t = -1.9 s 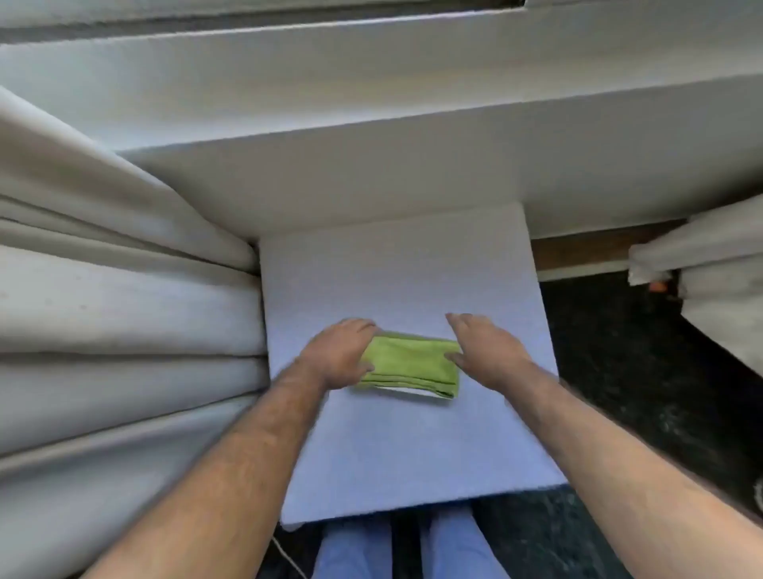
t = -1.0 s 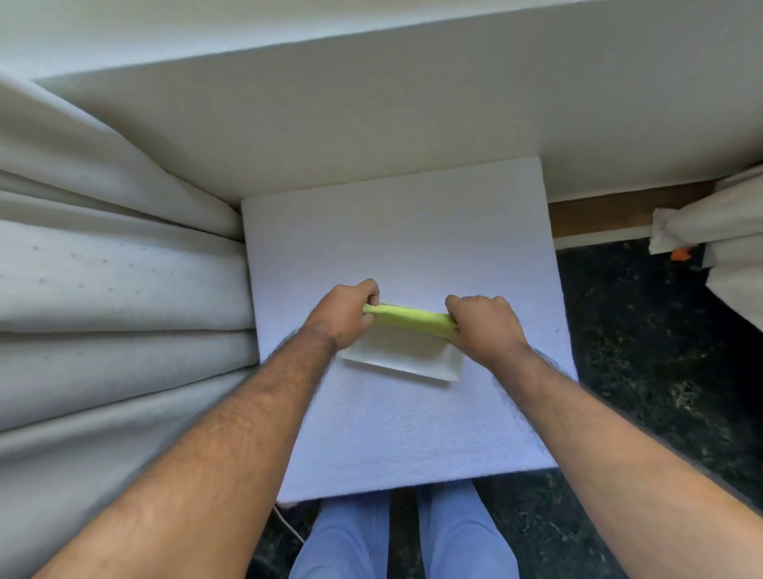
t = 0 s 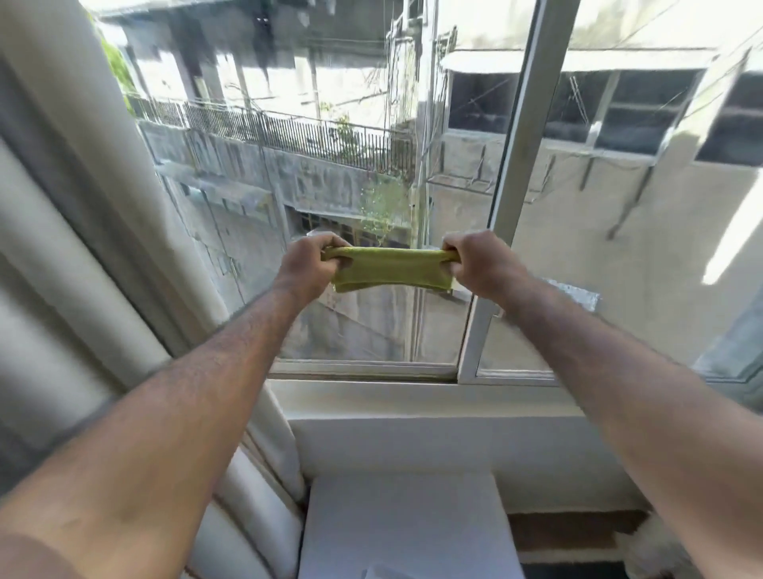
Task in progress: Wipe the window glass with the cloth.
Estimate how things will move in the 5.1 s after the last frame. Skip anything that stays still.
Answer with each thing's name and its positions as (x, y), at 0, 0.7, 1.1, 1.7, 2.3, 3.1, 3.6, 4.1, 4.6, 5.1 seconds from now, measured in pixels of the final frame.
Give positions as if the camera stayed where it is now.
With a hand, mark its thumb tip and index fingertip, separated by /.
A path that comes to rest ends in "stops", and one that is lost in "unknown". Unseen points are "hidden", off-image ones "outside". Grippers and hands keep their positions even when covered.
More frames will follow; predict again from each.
folded green cloth: (392, 267) (309, 26) (285, 16) (297, 44) outside outside outside outside outside (381, 14)
left hand: (344, 263)/(350, 251) outside outside (324, 64)/(286, 19) outside outside (474, 1)/outside (371, 19)/outside (274, 2)/outside (386, 62)/(388, 2)
right hand: (454, 262)/(446, 258) outside outside outside outside outside outside stops

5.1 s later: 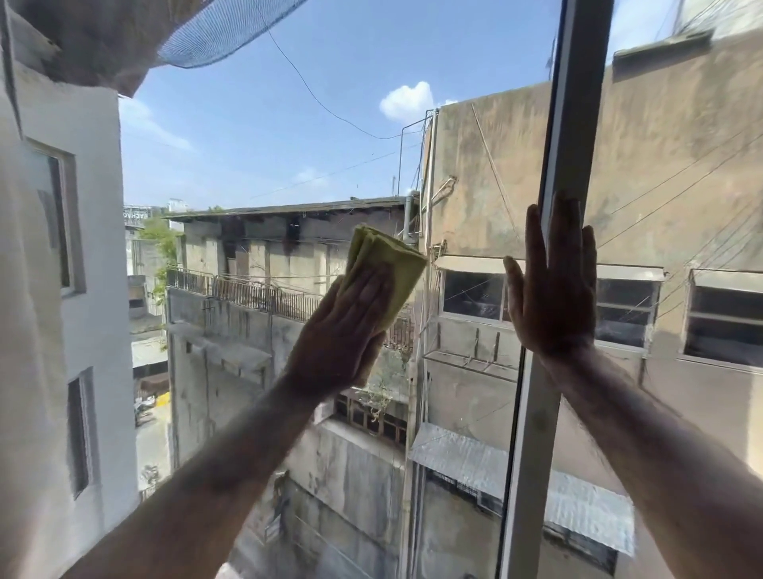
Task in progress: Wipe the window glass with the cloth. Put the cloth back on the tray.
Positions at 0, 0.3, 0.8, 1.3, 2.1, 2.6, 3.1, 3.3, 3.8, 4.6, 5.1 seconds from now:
folded green cloth: (373, 296) (255, 181) (249, 269) (343, 276) (275, 235) (364, 269) (367, 273) (367, 277) (379, 287) outside outside
left hand: (378, 327)/(382, 282) (294, 176)/(247, 153) (278, 277)/(244, 241) (361, 295)/(350, 251) (307, 241)/(278, 204) (401, 293)/(375, 241) (338, 232)/(350, 186) (336, 229)/(353, 206) (351, 253)/(324, 240) outside outside
right hand: (517, 252)/(548, 203) (516, 253)/(546, 204) (506, 253)/(544, 203) (509, 255)/(545, 205) (507, 255)/(540, 204) (509, 254)/(541, 205) (508, 257)/(539, 206) (506, 258)/(535, 209) (398, 367)/(414, 341) outside outside

